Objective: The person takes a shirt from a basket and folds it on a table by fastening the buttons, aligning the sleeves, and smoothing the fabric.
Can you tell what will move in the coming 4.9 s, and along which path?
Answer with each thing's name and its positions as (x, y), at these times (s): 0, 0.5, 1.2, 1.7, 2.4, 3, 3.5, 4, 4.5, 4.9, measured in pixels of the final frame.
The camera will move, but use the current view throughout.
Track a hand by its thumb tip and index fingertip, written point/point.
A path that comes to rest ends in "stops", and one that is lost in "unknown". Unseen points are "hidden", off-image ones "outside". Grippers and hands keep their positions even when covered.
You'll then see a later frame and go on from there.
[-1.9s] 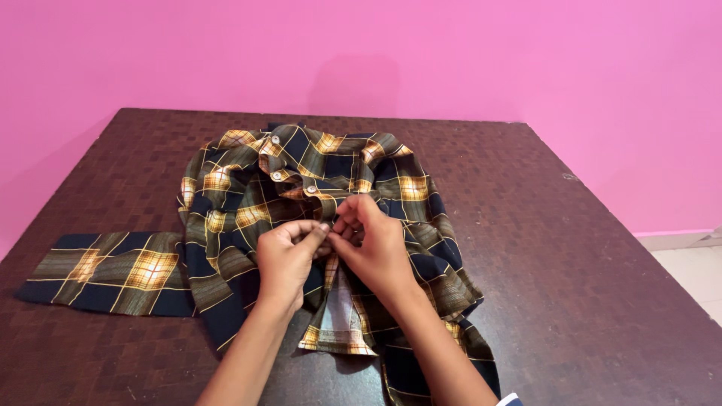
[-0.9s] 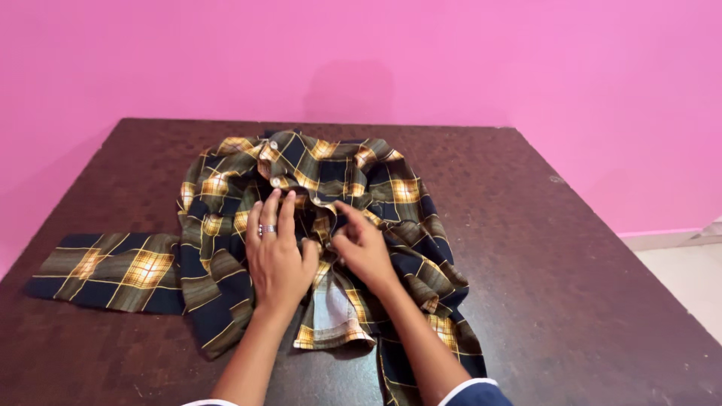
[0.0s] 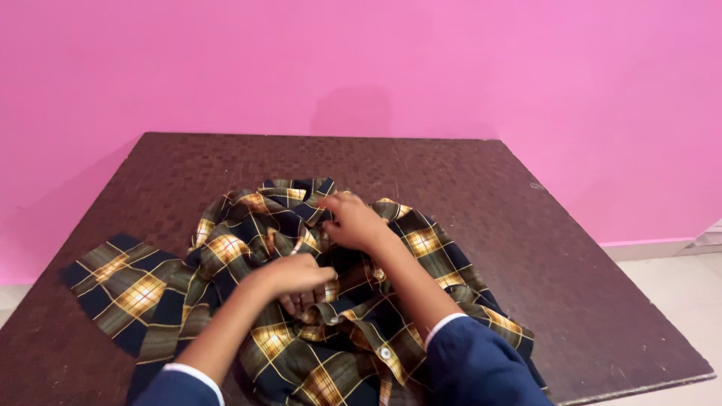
navy and yellow plaid shirt: (338, 304) (330, 312) (325, 306) (327, 292) (326, 295) (334, 299) (339, 290) (328, 305) (331, 294) (322, 301)
left hand: (328, 270)/(318, 291) (289, 235)/(271, 257) (283, 216)/(274, 235) (258, 211)/(263, 211) (333, 192)/(331, 200) (298, 183)/(303, 181) (299, 168)/(290, 148) (269, 159)/(261, 143) (251, 158)/(243, 143) (233, 161)/(222, 148)
right hand: (325, 224)/(318, 200) (342, 217)/(352, 226) (335, 213)/(338, 218) (366, 197)/(356, 195) (346, 213)/(339, 199) (345, 212)/(352, 204) (370, 202)/(370, 209) (375, 251)/(369, 254) (390, 214)/(384, 219) (378, 263)/(372, 249)

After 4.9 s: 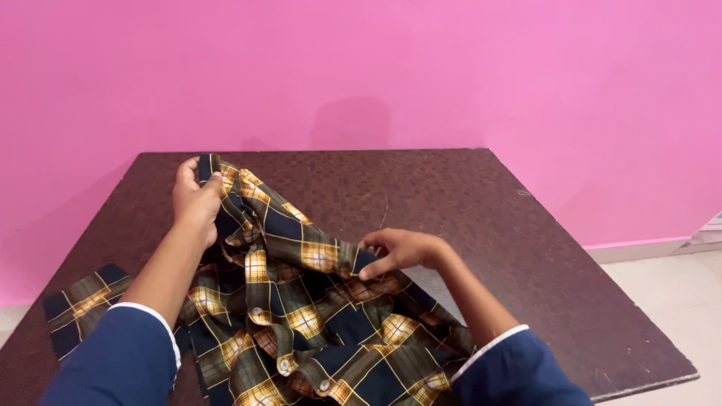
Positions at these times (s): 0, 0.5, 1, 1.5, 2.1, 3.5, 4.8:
navy and yellow plaid shirt: (310, 310) (317, 277) (338, 293) (336, 294) (333, 293) (316, 281) (309, 295)
left hand: (220, 172)/(209, 160) (208, 153)/(200, 139) (240, 217)/(243, 174) (293, 206)/(284, 214) (246, 203)/(246, 204) (257, 168)/(258, 169) (241, 172)/(250, 179)
right hand: (366, 270)/(361, 257) (393, 163)/(407, 147) (396, 174)/(392, 182) (398, 178)/(394, 179) (430, 182)/(422, 177) (450, 194)/(469, 181) (328, 235)/(323, 230)

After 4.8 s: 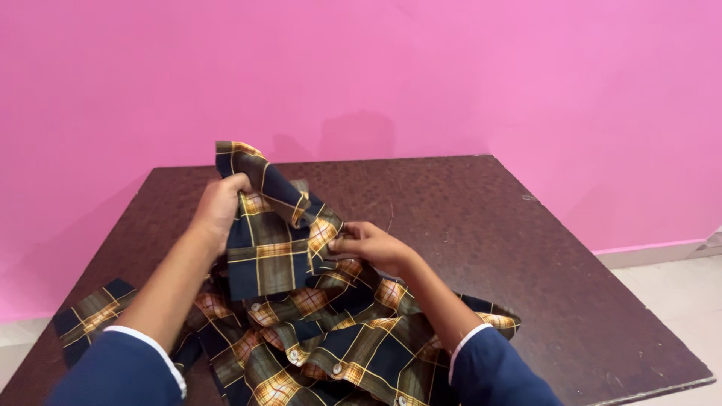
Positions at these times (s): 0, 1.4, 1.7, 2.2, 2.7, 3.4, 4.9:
navy and yellow plaid shirt: (316, 304) (315, 308) (318, 302) (290, 259) (314, 228) (307, 244) (313, 230)
left hand: (248, 184)/(256, 191) (299, 223)/(308, 199) (266, 209)/(277, 204) (213, 189)/(215, 172) (217, 167)/(220, 147) (204, 207)/(210, 180) (205, 190)/(216, 180)
right hand: (334, 244)/(328, 239) (304, 219)/(310, 206) (352, 226)/(362, 215) (451, 186)/(451, 175) (503, 102)/(496, 95) (470, 150)/(462, 139) (446, 152)/(445, 134)

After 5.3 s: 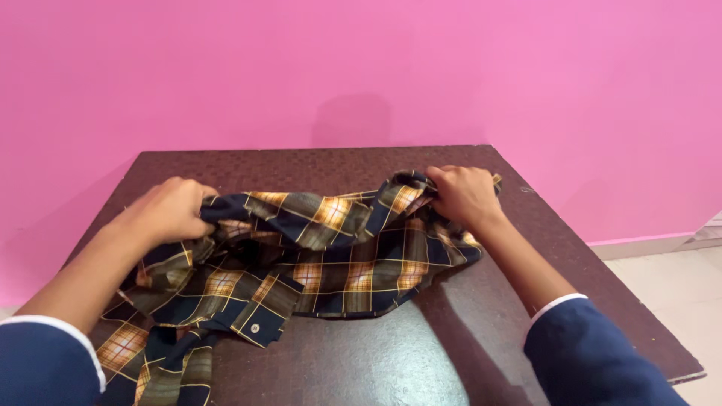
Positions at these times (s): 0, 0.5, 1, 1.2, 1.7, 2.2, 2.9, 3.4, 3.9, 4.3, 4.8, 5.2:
navy and yellow plaid shirt: (305, 254) (301, 266) (289, 170) (302, 172) (315, 202) (325, 229) (318, 231) (323, 235) (329, 229) (338, 225) (326, 232) (326, 248)
left hand: (206, 232)/(216, 213) (218, 250)/(225, 222) (202, 131)/(203, 138) (225, 172)/(234, 163) (208, 242)/(223, 201) (226, 298)/(231, 279) (161, 285)/(173, 275) (212, 239)/(215, 221) (168, 243)/(160, 223) (120, 176)/(131, 159) (85, 166)/(84, 164) (228, 226)/(246, 206)
right hand: (432, 203)/(433, 178) (414, 202)/(416, 178) (414, 129)/(414, 124) (420, 165)/(415, 155) (447, 214)/(439, 191) (485, 269)/(477, 258) (320, 260)/(330, 238) (230, 264)/(235, 240) (255, 257)/(252, 250) (268, 238)/(273, 227) (267, 288)/(271, 294) (356, 238)/(358, 228)

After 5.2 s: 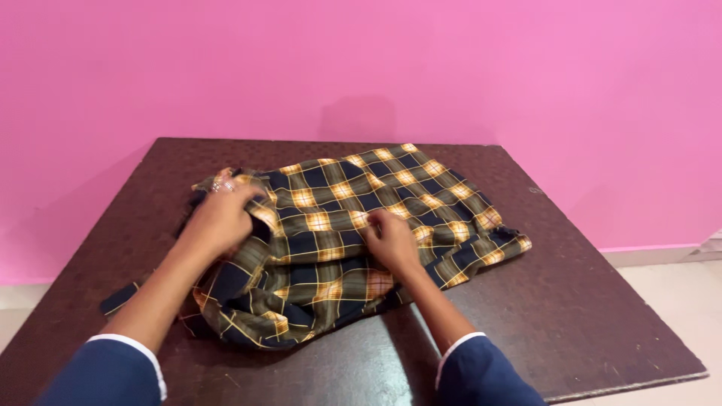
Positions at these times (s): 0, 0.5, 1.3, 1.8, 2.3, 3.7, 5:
navy and yellow plaid shirt: (338, 237) (347, 234) (338, 225) (336, 218) (331, 218) (327, 221) (341, 217)
left hand: (243, 210)/(262, 191) (264, 250)/(238, 211) (284, 253)/(269, 215) (288, 250)/(268, 223) (278, 248)/(264, 229) (355, 291)/(338, 273) (313, 272)/(303, 253)
right hand: (368, 228)/(370, 219) (431, 239)/(470, 225) (400, 252)/(433, 226) (388, 243)/(410, 219) (463, 253)/(492, 232) (380, 214)/(391, 204) (522, 194)/(511, 186)

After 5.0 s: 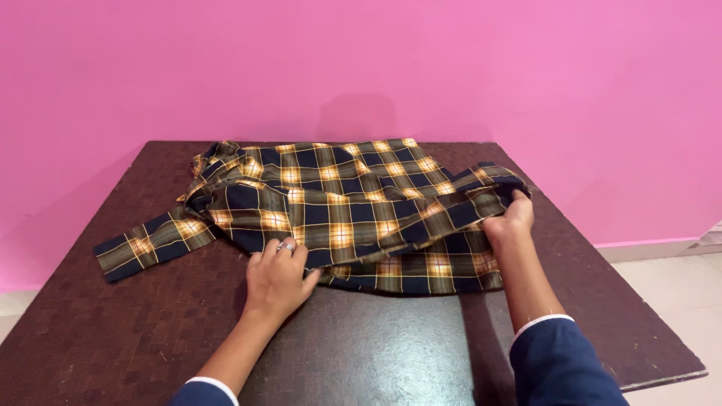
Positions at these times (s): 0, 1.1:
left hand: (312, 272)/(302, 253) (294, 297)/(300, 283)
right hand: (517, 190)/(505, 182) (550, 234)/(555, 241)

